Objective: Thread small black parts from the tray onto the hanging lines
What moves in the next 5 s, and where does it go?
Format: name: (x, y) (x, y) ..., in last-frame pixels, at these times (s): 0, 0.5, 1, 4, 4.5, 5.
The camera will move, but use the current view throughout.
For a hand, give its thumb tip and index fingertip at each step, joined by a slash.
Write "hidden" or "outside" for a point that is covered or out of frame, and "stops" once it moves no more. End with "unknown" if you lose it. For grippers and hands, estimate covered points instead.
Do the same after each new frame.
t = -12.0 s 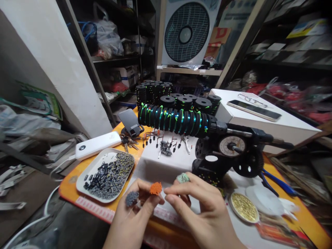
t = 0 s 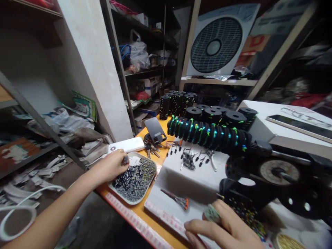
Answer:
bunch of grey beads on wires: (126, 160) (154, 204) (157, 212) hidden (174, 209) (182, 216)
bunch of pale green beads on wires: hidden (212, 207) (211, 208) (204, 215) (207, 197) (204, 202)
small black tube part: hidden (176, 219) (181, 226) hidden hidden hidden
left hand: (133, 162)/(131, 160) (179, 217)/(175, 207) (185, 222)/(181, 224) unknown

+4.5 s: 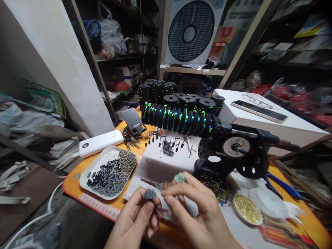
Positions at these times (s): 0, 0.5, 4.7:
bunch of grey beads on wires: (150, 195) (157, 200) (141, 210)
bunch of pale green beads on wires: (179, 178) (178, 183) (175, 197)
left hand: (155, 200)/(161, 204) (164, 202)/(164, 210) (149, 203)/(159, 207)
right hand: (169, 196)/(162, 203) (167, 202)/(163, 211) (177, 210)/(168, 208)

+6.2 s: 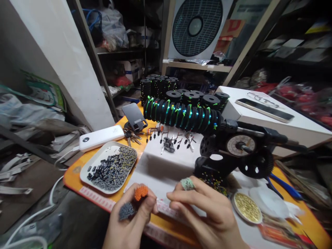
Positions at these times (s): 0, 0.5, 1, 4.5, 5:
bunch of grey beads on wires: (126, 211) (128, 220) (131, 230) (90, 157) (112, 149)
bunch of orange beads on wires: (141, 193) (145, 199) (148, 205) (160, 186) (160, 186)
bunch of pale green beads on wires: (187, 184) (187, 185) (182, 192) hidden hidden
right hand: (175, 201)/(167, 202) (174, 203)/(166, 202) (177, 206)/(170, 212) unknown

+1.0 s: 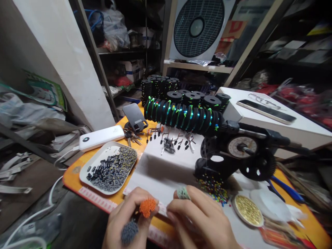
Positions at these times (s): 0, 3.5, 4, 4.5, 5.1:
bunch of grey beads on wires: (130, 232) (90, 157) (112, 149) (135, 185) (149, 197)
bunch of orange beads on wires: (148, 207) (160, 187) stops
bunch of pale green beads on wires: (183, 194) hidden hidden (206, 190) (206, 189)
left hand: (150, 200)/(151, 212) (98, 154)/(113, 150) (119, 149)/(122, 143) (161, 194)/(155, 206) (175, 202)/(170, 208)

